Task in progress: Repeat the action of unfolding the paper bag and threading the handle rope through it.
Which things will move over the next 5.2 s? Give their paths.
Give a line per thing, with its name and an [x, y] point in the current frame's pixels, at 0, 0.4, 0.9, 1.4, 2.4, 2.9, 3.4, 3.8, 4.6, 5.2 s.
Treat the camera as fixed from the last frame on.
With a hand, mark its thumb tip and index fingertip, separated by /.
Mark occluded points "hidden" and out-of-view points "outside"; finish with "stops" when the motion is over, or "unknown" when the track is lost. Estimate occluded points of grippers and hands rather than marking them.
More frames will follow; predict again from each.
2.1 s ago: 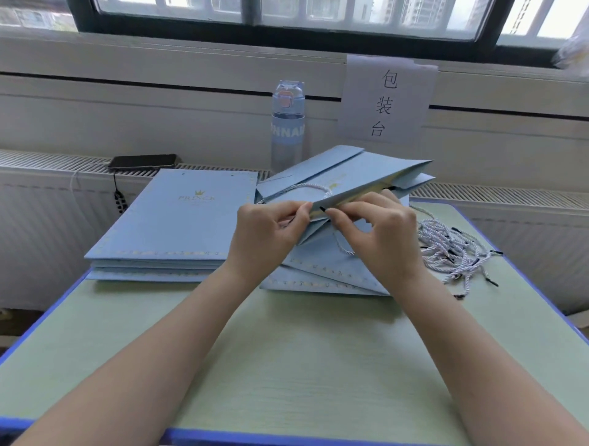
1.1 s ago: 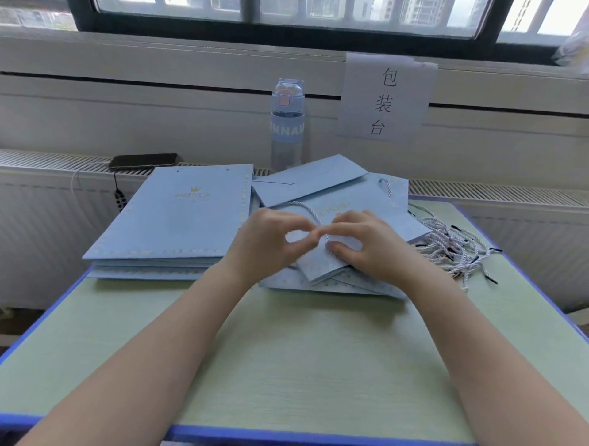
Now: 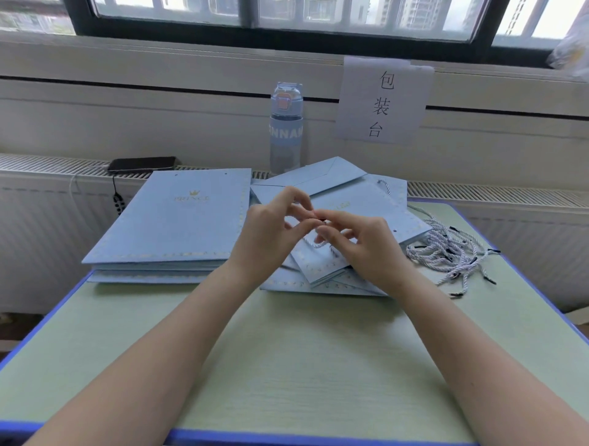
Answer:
light blue paper bag: [339, 204] [331, 210] [330, 215] [325, 213] [321, 208] [319, 208] [312, 209] [309, 205] [313, 197] [316, 196]
white twisted handle rope: [311, 235] [368, 222] [362, 208] [344, 236] [347, 235] [347, 236] [342, 239] [344, 227] [335, 224] [338, 217]
left hand: [315, 217]/[307, 208] [348, 263]/[340, 222] [307, 276]/[320, 237] [309, 238]/[327, 226] [331, 234]/[326, 235] [325, 227]/[321, 227] [322, 227]/[319, 229] [334, 236]/[336, 237] [308, 223]/[306, 222] [301, 219]/[301, 219]
right hand: [317, 229]/[309, 210] [398, 181]/[389, 175] [428, 178]/[422, 174] [365, 218]/[357, 200] [354, 221]/[348, 237] [353, 220]/[351, 236] [360, 235]/[339, 238] [339, 226]/[334, 236] [359, 230]/[354, 224] [366, 216]/[362, 215]

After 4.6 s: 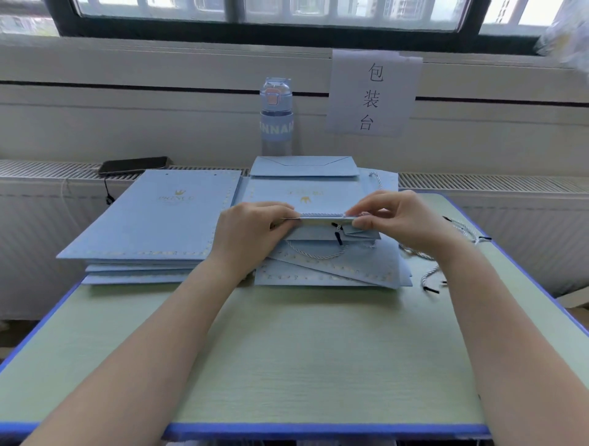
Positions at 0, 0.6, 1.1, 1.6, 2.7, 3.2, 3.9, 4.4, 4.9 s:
light blue paper bag: [304, 191] [308, 190] [316, 189] [308, 202] [309, 191] [313, 166] [336, 87] [317, 162] [331, 203]
white twisted handle rope: [327, 217] [330, 210] [342, 203] [331, 223] [312, 211] [313, 168] hidden hidden hidden
left hand: [300, 217]/[298, 216] [293, 213]/[293, 214] [300, 215]/[300, 212] [290, 233]/[281, 235] [298, 237]/[301, 198] [268, 178]/[261, 167] outside [271, 166]/[263, 150] [301, 204]/[268, 184]
right hand: [350, 223]/[346, 216] [357, 208]/[353, 207] [372, 179]/[367, 183] [358, 196]/[358, 202] [338, 225]/[334, 209] [360, 183]/[371, 170] [391, 30]/outside [354, 194]/[370, 175] [371, 215]/[385, 195]

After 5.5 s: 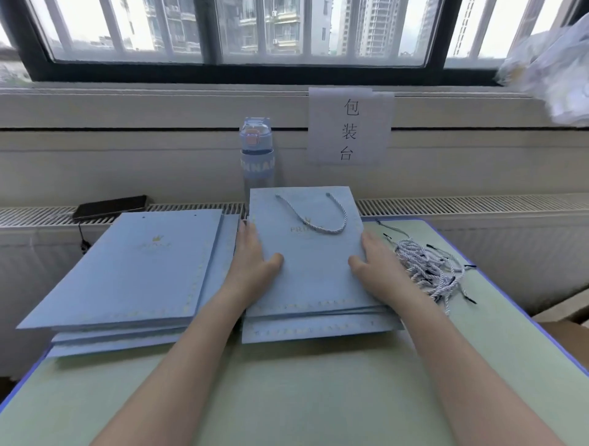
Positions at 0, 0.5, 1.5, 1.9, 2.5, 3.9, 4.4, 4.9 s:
light blue paper bag: [310, 250] [359, 315] stops
light blue paper bag: [143, 265] [143, 265] [134, 276] [208, 189] [294, 238] [343, 234] [305, 238] [303, 236]
left hand: [279, 250]/[254, 217] [213, 239]/[184, 212] [185, 262]/[196, 265] [213, 202]/[218, 192] [310, 271]/[313, 274] [297, 260]/[306, 260] [331, 290]/[318, 251] [318, 280]/[312, 250]
right hand: [350, 258]/[357, 237] [337, 252]/[339, 229] [295, 284]/[288, 258] [301, 272]/[300, 235] [371, 240]/[386, 219] [396, 229]/[425, 202] [361, 247]/[368, 236] [398, 287]/[401, 284]

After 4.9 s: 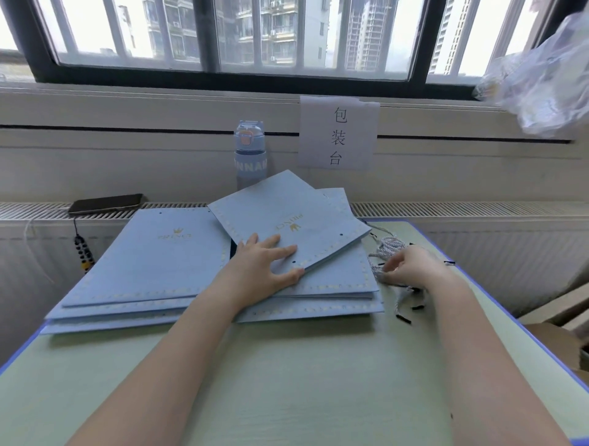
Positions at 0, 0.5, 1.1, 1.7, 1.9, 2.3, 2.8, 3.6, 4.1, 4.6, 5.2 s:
light blue paper bag: [288, 223] [291, 224] [286, 218] [286, 218] [286, 218] [286, 218] [288, 223] [299, 224] stops
white twisted handle rope: [391, 280] [395, 229] [297, 230] [331, 245] [301, 242] [335, 240] [333, 251] [324, 252] [331, 243] [328, 245] [297, 265]
left hand: [303, 267]/[299, 241] [303, 271]/[303, 249] [294, 232]/[298, 232] [275, 230]/[287, 216] [300, 236]/[300, 235] [306, 249]/[300, 237] [302, 274]/[297, 244] [307, 279]/[296, 242] [294, 266]/[284, 255] [280, 270]/[284, 267] [286, 274]/[286, 269]
right hand: [379, 278]/[382, 276] [393, 195]/[392, 204] [328, 219]/[326, 217] [358, 225]/[364, 205] [304, 240]/[306, 218] [316, 233]/[313, 229] [319, 244]/[312, 240] [312, 249]/[305, 248] [320, 241]/[312, 239] [321, 243]/[310, 235] [296, 258]/[284, 261]

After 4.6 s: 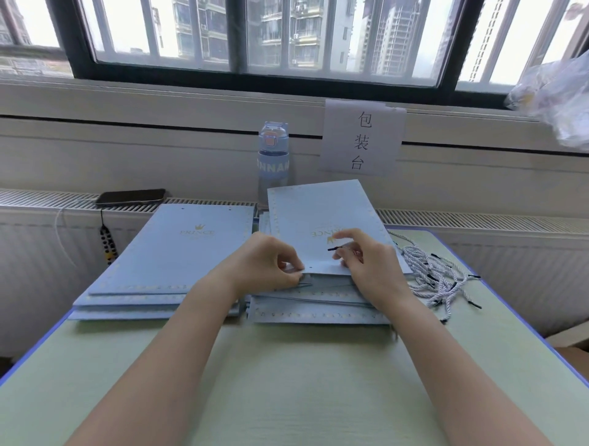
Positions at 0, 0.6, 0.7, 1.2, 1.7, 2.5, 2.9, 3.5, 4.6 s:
light blue paper bag: [328, 226] [325, 230] [325, 229] [328, 227] [326, 229] [328, 228] [331, 208] [334, 212] [335, 214]
white twisted handle rope: [350, 251] [317, 269] [320, 263] [333, 262] [328, 272] [331, 269] [334, 224] [342, 227] [357, 229]
left hand: [300, 273]/[304, 270] [306, 277]/[306, 273] [307, 270]/[306, 269] [314, 271]/[313, 270] [313, 282]/[314, 277] [317, 274]/[315, 271] [299, 236]/[308, 231] [308, 240]/[315, 237] [316, 243]/[321, 240]
right hand: [343, 248]/[332, 240] [316, 262]/[304, 264] [321, 257]/[306, 253] [334, 255]/[322, 259] [329, 262]/[319, 271] [344, 265]/[317, 273] [359, 233]/[340, 230] [327, 246]/[325, 245] [336, 251]/[337, 255]

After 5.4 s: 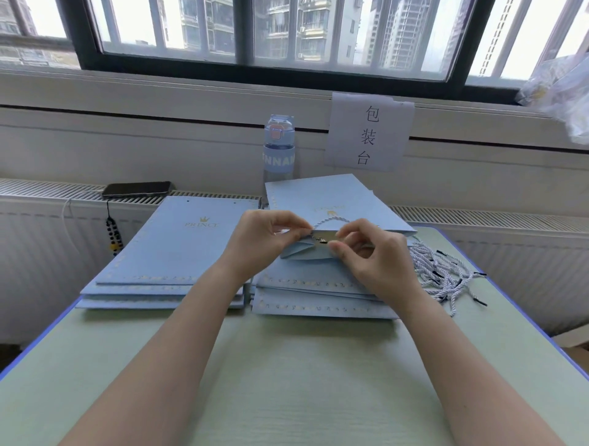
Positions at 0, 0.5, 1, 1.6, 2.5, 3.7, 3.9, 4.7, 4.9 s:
light blue paper bag: [329, 209] [320, 208] [312, 210] [305, 220] [305, 220] [305, 221] [304, 221] [300, 213] [296, 210]
white twisted handle rope: [336, 219] [343, 226] [327, 219] [340, 240] [305, 226] [311, 227] [311, 226] [325, 218] [323, 217]
left hand: [305, 233]/[312, 229] [299, 230]/[302, 229] [268, 206]/[267, 204] [339, 248]/[334, 218] [268, 193]/[269, 188] [326, 252]/[321, 261] [323, 249]/[320, 257] [310, 223]/[314, 218] [308, 219]/[314, 212]
right hand: [330, 244]/[338, 239] [365, 222]/[364, 226] [366, 222]/[357, 217] [349, 227]/[341, 223] [337, 259]/[341, 267] [349, 245]/[342, 240] [345, 242]/[347, 245] [342, 236]/[336, 212] [344, 234]/[340, 228]

